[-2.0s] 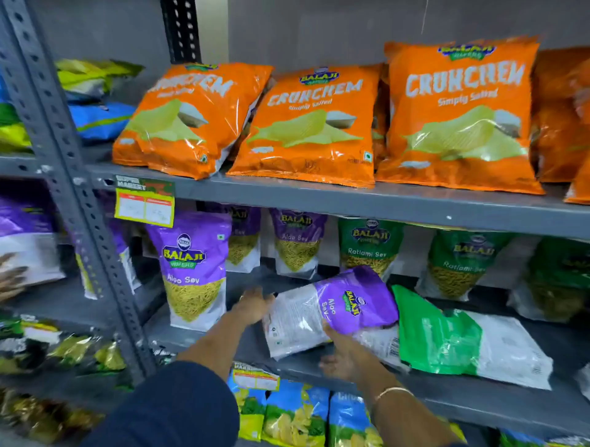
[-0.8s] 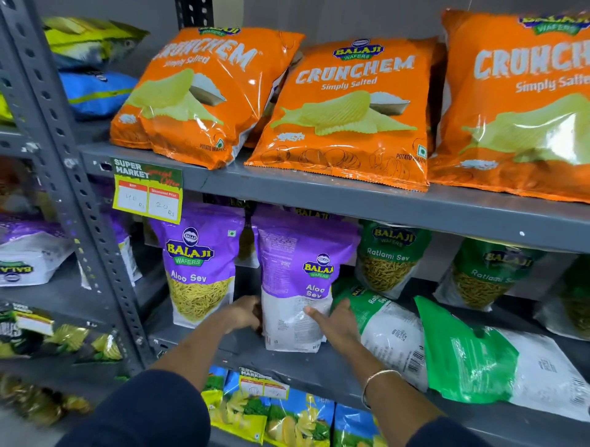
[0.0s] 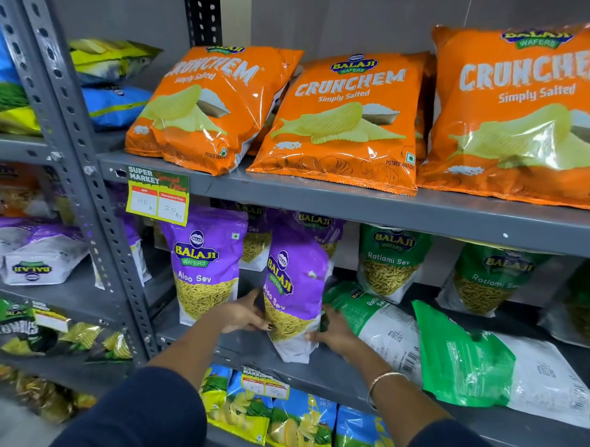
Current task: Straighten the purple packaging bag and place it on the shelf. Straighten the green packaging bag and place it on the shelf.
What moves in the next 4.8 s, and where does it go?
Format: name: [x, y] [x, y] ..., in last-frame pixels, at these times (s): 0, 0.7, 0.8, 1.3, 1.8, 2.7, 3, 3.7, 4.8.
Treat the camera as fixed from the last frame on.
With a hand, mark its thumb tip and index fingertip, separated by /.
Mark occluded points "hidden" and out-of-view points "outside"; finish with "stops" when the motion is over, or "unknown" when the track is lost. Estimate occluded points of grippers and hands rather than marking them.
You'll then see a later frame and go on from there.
purple Aloo Sev bag: [294, 290] [291, 283] [290, 284] [281, 283] stops
green Ratlami Sev bag: [498, 367] [498, 367] [498, 367] [478, 366] [467, 364] [525, 319] [520, 325] [562, 330] [589, 325]
green Ratlami Sev bag: [378, 327] [378, 327] [378, 327] [378, 327] [378, 327] [378, 327] [378, 327] [378, 327] [393, 336]
left hand: [267, 332]/[267, 294] [282, 322]/[261, 293] [280, 327]/[256, 301] unknown
right hand: [301, 339]/[315, 309] [302, 327]/[316, 301] [302, 330]/[314, 303] [450, 303]/[451, 299] [519, 353]/[515, 330] [544, 368]/[548, 341] [532, 365]/[547, 356] [553, 381]/[567, 348] [421, 315]/[434, 310]

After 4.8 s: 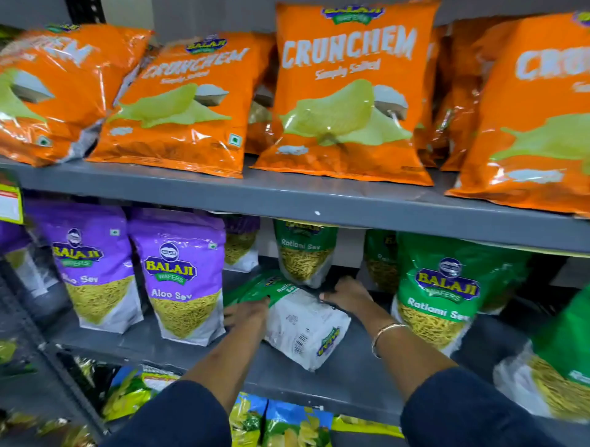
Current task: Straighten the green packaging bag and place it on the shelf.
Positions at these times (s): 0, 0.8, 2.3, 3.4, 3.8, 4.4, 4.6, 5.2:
green Ratlami Sev bag: [444, 291] [444, 291] [444, 291] [444, 291] [449, 300] [450, 322] [448, 322] [441, 329]
green Ratlami Sev bag: [290, 319] [291, 305] [323, 288] [316, 281] stops
left hand: [269, 298]/[238, 308] [288, 304]/[273, 285] [321, 313]/[301, 278] [382, 341]/[373, 334] [411, 335]/[393, 307] [418, 359]/[384, 315] [443, 364]/[388, 317] [414, 371]/[389, 328]
right hand: [319, 296]/[337, 291] [311, 317]/[322, 304] [337, 325]/[347, 308] [432, 354]/[455, 347] [422, 341]/[428, 321] [476, 277]/[479, 263] [450, 321]/[461, 299] [443, 384]/[441, 341]

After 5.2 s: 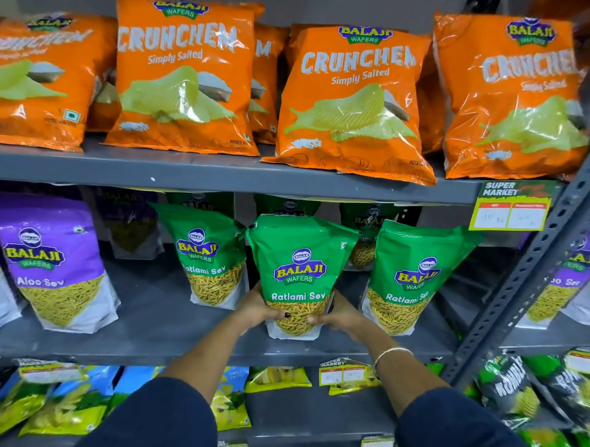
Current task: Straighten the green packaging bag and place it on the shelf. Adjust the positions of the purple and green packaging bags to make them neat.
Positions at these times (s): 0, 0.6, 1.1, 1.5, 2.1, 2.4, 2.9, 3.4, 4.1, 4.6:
green Ratlami Sev bag: [208, 256] [208, 256] [205, 260] [158, 274] [173, 275] [173, 275] [169, 273] stops
left hand: [287, 318]/[274, 289] [228, 315]/[217, 312] [193, 299]/[191, 276] [158, 316]/[162, 289] [177, 320]/[168, 287] [176, 318]/[166, 288] [168, 341]/[153, 333] [284, 332]/[271, 303] [230, 344]/[227, 343] [48, 315]/[32, 290]
right hand: [305, 323]/[310, 291] [259, 352]/[272, 362] [203, 300]/[227, 276] [181, 248]/[182, 238] [172, 311]/[202, 284] [182, 318]/[208, 288] [206, 326]/[221, 313] [291, 325]/[325, 297] [278, 353]/[291, 362] [90, 321]/[129, 287]

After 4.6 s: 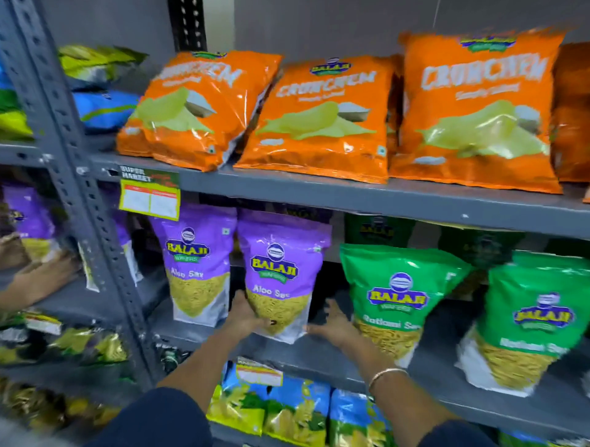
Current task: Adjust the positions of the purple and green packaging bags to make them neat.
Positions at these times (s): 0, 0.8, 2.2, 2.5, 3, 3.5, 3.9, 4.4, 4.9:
green Ratlami Sev bag: [530, 324] [530, 324] [530, 324] [530, 324] [530, 324] [510, 317] [508, 317] [526, 323] [527, 321]
green Ratlami Sev bag: [396, 301] [396, 301] [388, 300] [385, 299] [379, 299] stops
left hand: [283, 323]/[257, 296] [279, 323]/[257, 291] [380, 346]/[346, 309] [382, 347]/[348, 308] [394, 382]/[370, 384] [490, 364]/[445, 323] [482, 362]/[441, 322] [501, 369]/[463, 326] [416, 377]/[412, 378]
right hand: [304, 333]/[323, 303] [298, 245]/[315, 251] [422, 261]/[453, 252] [391, 244]/[392, 239] [439, 363]/[437, 347] [512, 370]/[521, 341] [557, 274]/[556, 274] [548, 367]/[536, 330] [492, 406]/[513, 419]

